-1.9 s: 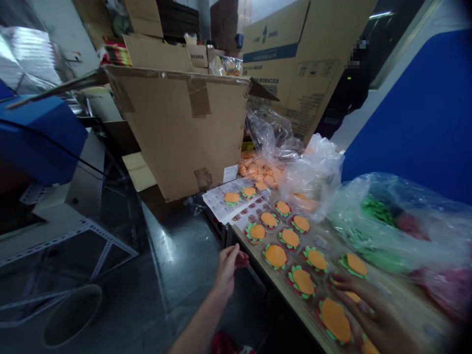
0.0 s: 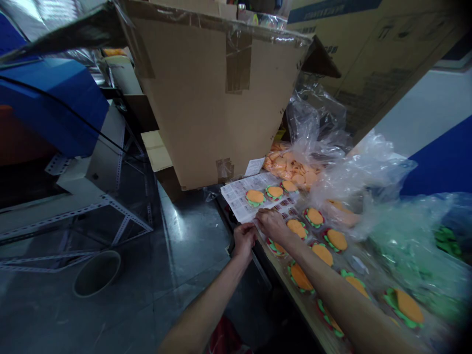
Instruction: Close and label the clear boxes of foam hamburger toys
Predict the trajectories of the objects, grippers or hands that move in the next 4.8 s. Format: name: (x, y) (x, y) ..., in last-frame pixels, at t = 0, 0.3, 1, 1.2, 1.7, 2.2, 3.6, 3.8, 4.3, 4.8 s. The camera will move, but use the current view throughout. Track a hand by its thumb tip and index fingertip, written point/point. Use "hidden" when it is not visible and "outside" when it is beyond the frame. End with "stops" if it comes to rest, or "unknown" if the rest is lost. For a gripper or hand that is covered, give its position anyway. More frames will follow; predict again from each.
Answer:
burger logo sticker: hidden hidden (280, 208) (293, 225) outside hidden hidden hidden hidden hidden
left hand: (256, 226)/(256, 228) (245, 215)/(244, 221) (248, 207)/(246, 213) (265, 235)/(255, 238) outside unknown
right hand: (260, 221)/(258, 223) (259, 221)/(258, 223) (281, 211)/(276, 211) (294, 228)/(290, 229) outside unknown

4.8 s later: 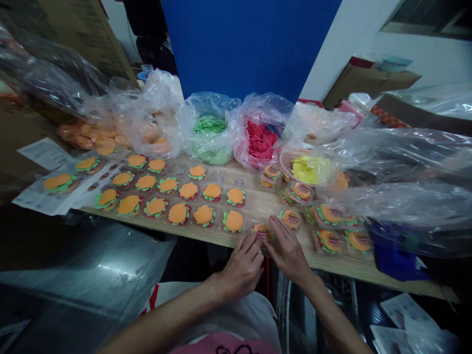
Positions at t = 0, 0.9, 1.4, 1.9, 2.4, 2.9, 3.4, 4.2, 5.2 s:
left hand: (261, 268)/(266, 255) (267, 256)/(262, 235) (161, 224)/(166, 225) (36, 214)/(47, 213) (40, 209)/(52, 208) (28, 210)/(33, 214) (33, 210)/(34, 215) (42, 208)/(31, 211) (7, 213)/(25, 216)

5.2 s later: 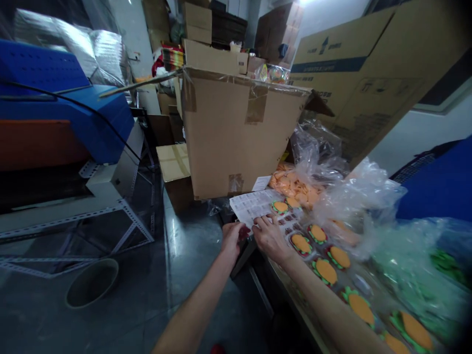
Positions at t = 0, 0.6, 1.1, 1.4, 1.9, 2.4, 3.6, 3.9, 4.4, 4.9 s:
left hand: (246, 221)/(248, 228) (338, 334)/(339, 334) unknown
right hand: (255, 231)/(254, 233) (371, 343)/(362, 328) unknown

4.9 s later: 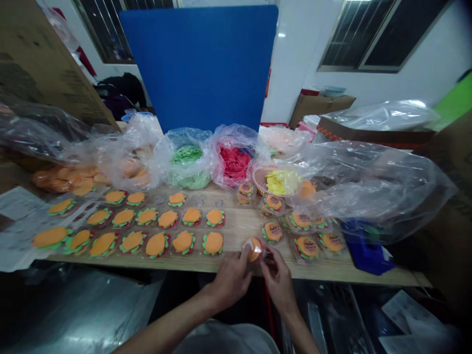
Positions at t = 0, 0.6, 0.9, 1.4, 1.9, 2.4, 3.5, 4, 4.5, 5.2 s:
clear box with foam hamburger: (254, 250) (259, 239) (275, 223) stops
clear box with foam hamburger: (215, 217) (215, 217) (215, 217) (215, 217) (215, 216) (216, 214) (216, 247) (218, 242) (220, 243) (236, 266)
left hand: (248, 272)/(251, 246) (246, 241)/(264, 251) (269, 225)/(274, 232) (251, 242)/(262, 251) (214, 258)/(218, 265) (210, 254)/(219, 264) (206, 235)/(215, 236) (201, 232)/(219, 230) (214, 237)/(220, 232) (234, 269)/(234, 249)
right hand: (263, 260)/(262, 245) (263, 258)/(248, 248) (281, 238)/(269, 233) (238, 217)/(237, 216) unknown

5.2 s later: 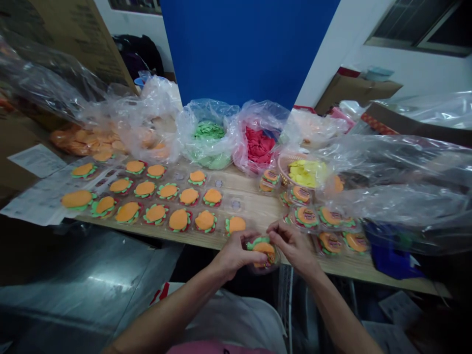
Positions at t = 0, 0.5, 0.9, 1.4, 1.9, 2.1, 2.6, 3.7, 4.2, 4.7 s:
clear box with foam hamburger: (263, 254) (265, 267) (260, 267) (271, 275) (264, 252) (264, 246) (275, 248) (301, 258) (299, 251) (282, 240)
right hand: (270, 232)/(271, 237) (262, 243)/(265, 249) (265, 240)/(268, 250) (265, 243)/(272, 252) (281, 240)/(284, 256) (281, 248)/(283, 264) (291, 250)/(292, 265) (420, 261)/(417, 266) (420, 276)/(421, 283) unknown

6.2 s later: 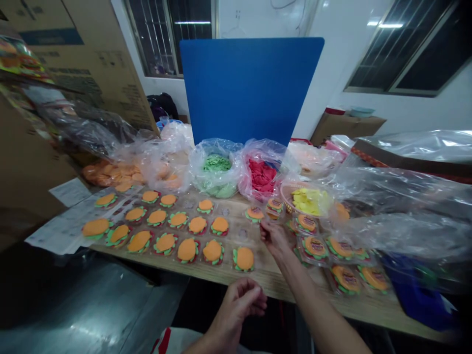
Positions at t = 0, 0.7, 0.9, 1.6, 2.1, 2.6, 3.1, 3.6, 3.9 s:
clear box with foam hamburger: (244, 259) (247, 262) (250, 268) (252, 270) (254, 274) (259, 286) (268, 313) (259, 256) (261, 256)
left hand: (258, 284)/(259, 289) (236, 268)/(235, 271) (233, 259)/(242, 264) (237, 254)/(251, 255) (257, 270)/(259, 261) (265, 289)/(264, 278) (275, 318)/(277, 302) (260, 254)/(258, 252) (262, 257)/(259, 257)
right hand: (261, 221)/(264, 227) (254, 231)/(257, 235) (258, 235)/(264, 240) (268, 270)/(255, 259) (275, 270)/(264, 258) (268, 268)/(270, 276) (255, 282)/(263, 289) (265, 281)/(265, 283) (258, 278)/(261, 287)

